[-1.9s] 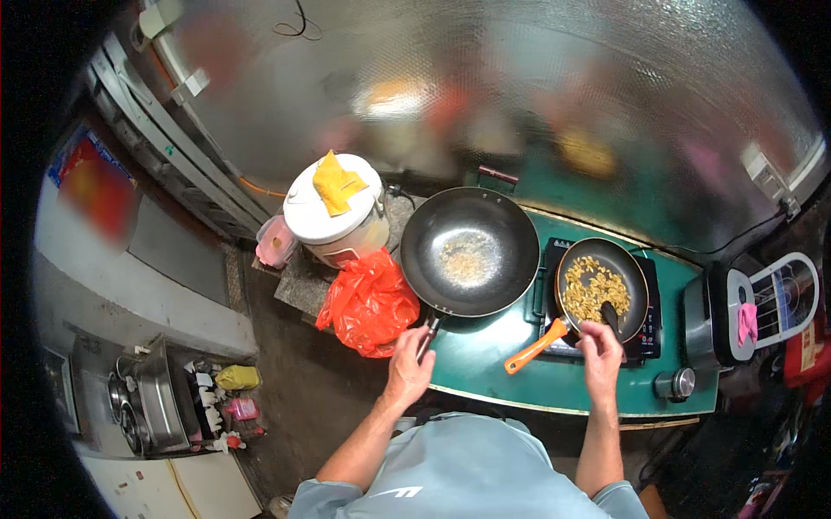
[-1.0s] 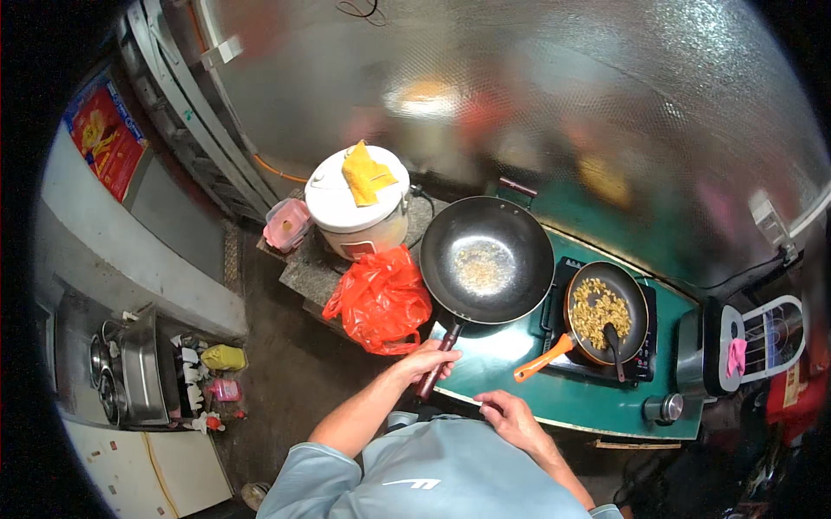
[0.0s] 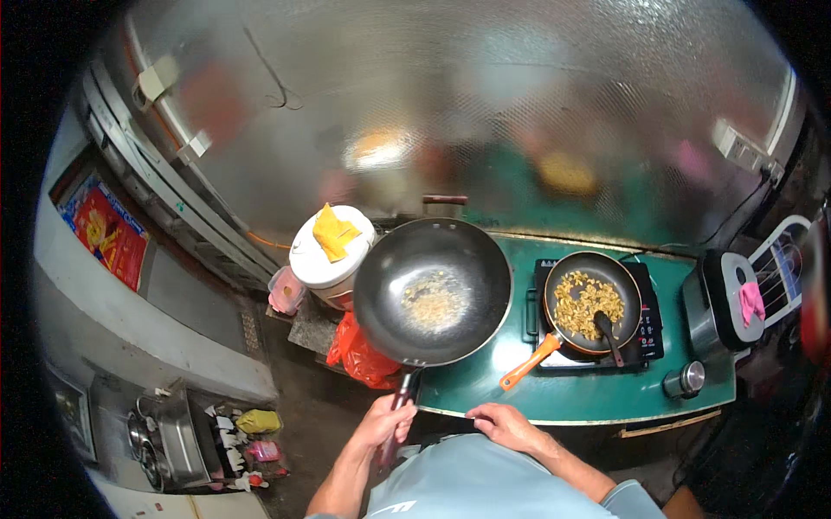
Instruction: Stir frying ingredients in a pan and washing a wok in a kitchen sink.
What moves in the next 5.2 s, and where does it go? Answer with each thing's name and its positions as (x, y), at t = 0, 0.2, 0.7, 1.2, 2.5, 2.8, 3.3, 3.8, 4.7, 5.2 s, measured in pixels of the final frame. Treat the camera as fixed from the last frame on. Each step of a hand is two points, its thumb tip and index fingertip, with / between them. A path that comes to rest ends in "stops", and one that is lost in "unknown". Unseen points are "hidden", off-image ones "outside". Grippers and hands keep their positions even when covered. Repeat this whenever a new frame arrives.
large black wok: (432, 293) (382, 315) (281, 419) (250, 442) (171, 452) (186, 448) (191, 445) stops
left hand: (416, 410)/(408, 413) (388, 448)/(382, 450) (346, 503)/(345, 506) (305, 499)/(309, 506) (200, 468)/(204, 472) (210, 468)/(213, 472) (214, 463)/(218, 468) (222, 463)/(224, 467) (216, 463)/(214, 467) (216, 463)/(217, 466)
right hand: (479, 421)/(472, 414) (459, 435)/(450, 430) (423, 467)/(416, 466) (362, 466)/(359, 463) (246, 424)/(248, 422) (206, 410)/(208, 410) (175, 390)/(174, 382) (178, 392)/(170, 386) (187, 405)/(174, 397) (178, 402)/(179, 394)

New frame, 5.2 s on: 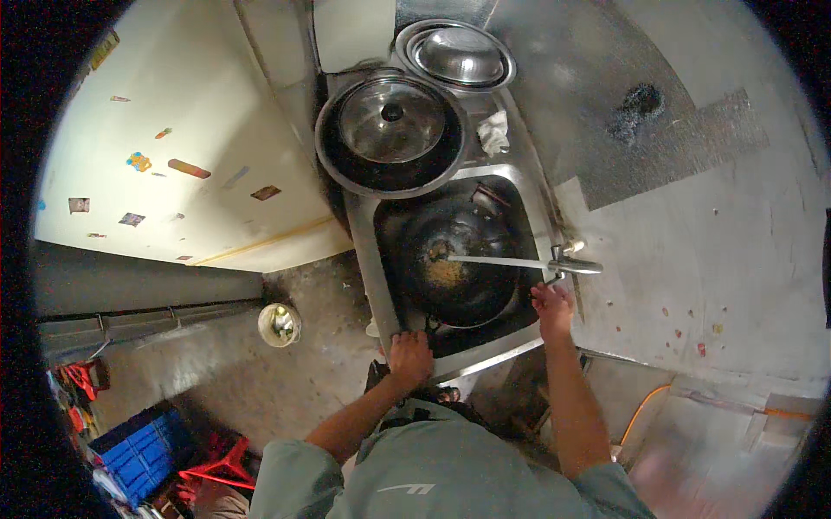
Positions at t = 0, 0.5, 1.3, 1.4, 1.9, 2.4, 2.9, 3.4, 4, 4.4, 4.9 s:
steel wool scrubber: (636, 113) (636, 113) (636, 113) (636, 113) (615, 30) (477, 248) (460, 253) (463, 273) (463, 250) (468, 246) (453, 256)
right hand: (547, 290)/(555, 283) (552, 287)/(550, 281) (643, 214)/(649, 190) (646, 165)/(640, 136) (617, 70)/(619, 60) (477, 268)/(476, 254) (455, 263)/(449, 248) (461, 272)/(459, 261) (453, 269)/(453, 253) (459, 256)/(457, 249) (443, 259)/(446, 252)

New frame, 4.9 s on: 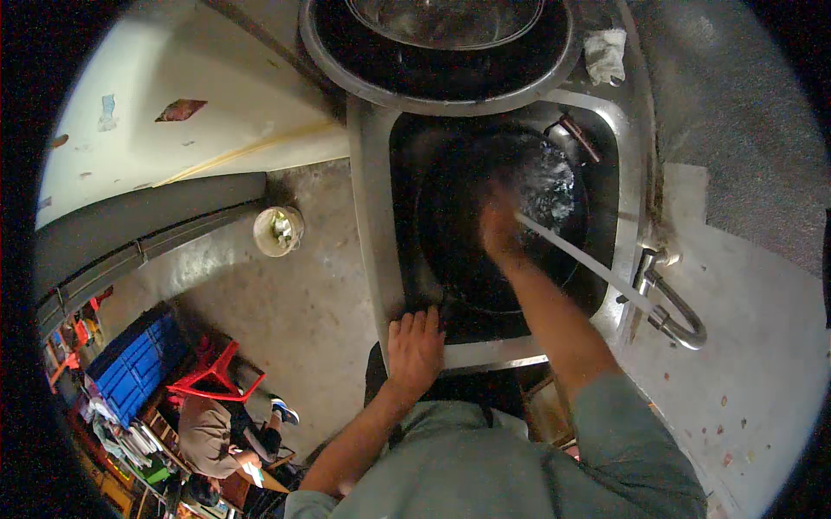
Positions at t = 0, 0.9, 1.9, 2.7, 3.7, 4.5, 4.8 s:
steel wool scrubber: (496, 196) (505, 173) (455, 198) (455, 241) (568, 220) (472, 155) (472, 282)
right hand: (482, 198)/(488, 189) (492, 187)/(489, 174) (444, 219)/(448, 199) (458, 251)/(455, 233) (550, 241)/(551, 223) (466, 153)/(484, 135) (474, 288)/(472, 263)

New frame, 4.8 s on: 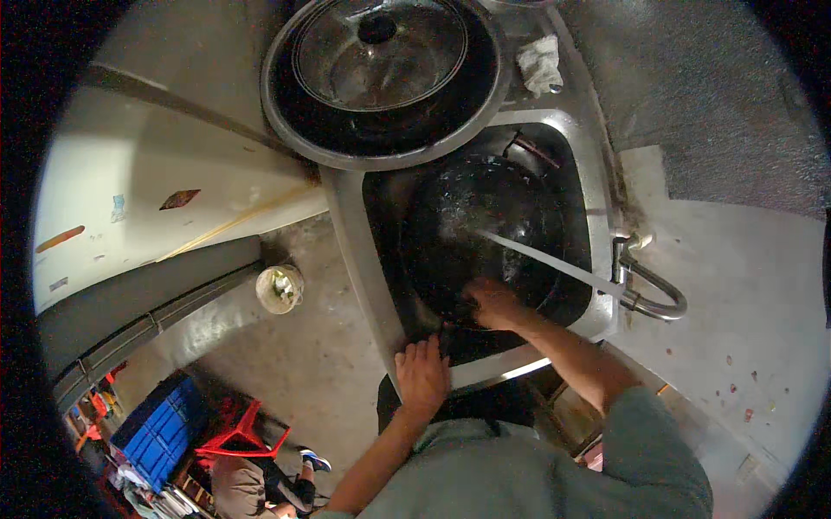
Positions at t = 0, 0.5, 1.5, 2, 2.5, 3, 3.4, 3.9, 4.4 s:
steel wool scrubber: (469, 304) (456, 209) (431, 310) (428, 174) (522, 189) (449, 260) (504, 214) (435, 217) (491, 261)
right hand: (473, 309)/(466, 286) (445, 238)/(445, 207) (441, 312)/(432, 293) (418, 192)/(430, 180) (501, 209)/(504, 189) (441, 280)/(440, 255) (490, 230)/(488, 213) (425, 236)/(428, 216) (479, 278)/(480, 255)

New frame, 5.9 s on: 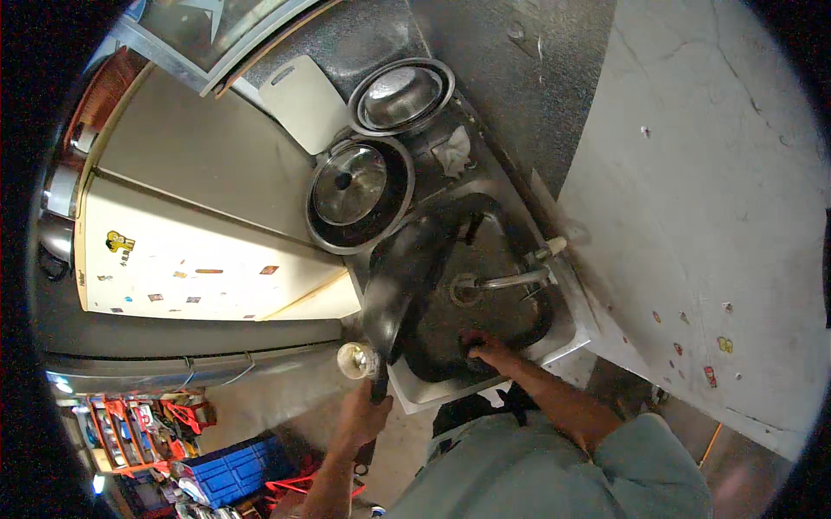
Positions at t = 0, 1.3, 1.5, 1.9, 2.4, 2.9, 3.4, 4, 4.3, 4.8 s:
large black wok: (406, 285) (454, 300) (455, 301) (453, 301) (448, 303) (450, 301) (449, 301) (453, 298) (449, 301) (444, 305)
steel wool scrubber: (473, 350) (471, 293) (470, 293) (454, 302) (449, 300) (457, 293) (440, 314) (455, 300) (452, 296) (450, 310)
left hand: (389, 399)/(375, 393) (441, 379)/(434, 392) (440, 380)/(434, 393) (440, 379)/(433, 393) (437, 380)/(430, 397) (439, 376)/(432, 392) (437, 377)/(430, 391) (435, 370)/(428, 396) (437, 375)/(430, 393) (436, 379)/(428, 394)
right hand: (471, 356)/(465, 343) (467, 290)/(467, 284) (463, 295)/(462, 286) (454, 306)/(449, 292) (448, 312)/(444, 299) (447, 312)/(444, 302) (442, 313)/(439, 303) (446, 307)/(445, 297) (449, 313)/(446, 303) (451, 314)/(443, 308)

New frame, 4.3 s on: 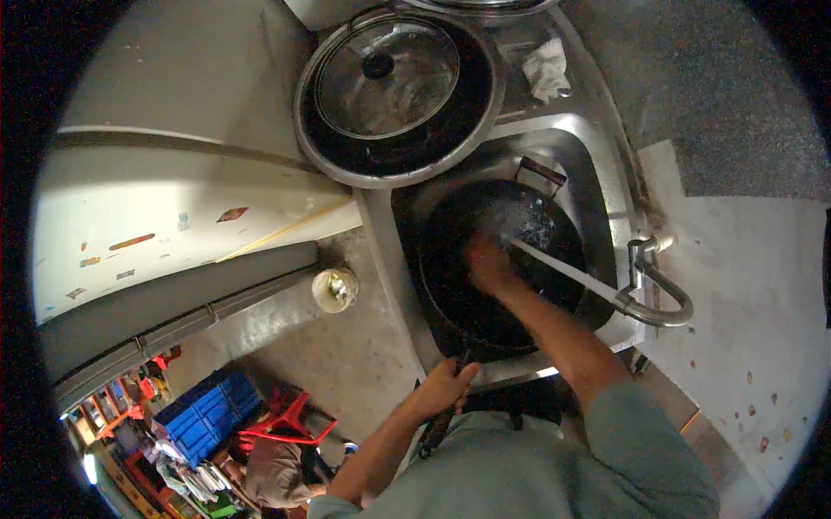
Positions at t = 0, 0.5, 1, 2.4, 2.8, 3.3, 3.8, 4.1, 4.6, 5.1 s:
steel wool scrubber: (482, 243) (481, 262) (515, 251) (503, 258) (515, 255) (511, 241) (483, 249) (515, 255) (485, 242) (532, 251)
right hand: (476, 263)/(473, 250) (483, 269)/(472, 258) (499, 260)/(497, 245) (489, 280)/(486, 262) (499, 273)/(497, 251) (500, 259)/(499, 243) (484, 262)/(486, 245) (500, 267)/(501, 248) (481, 255)/(480, 239) (532, 255)/(534, 243)

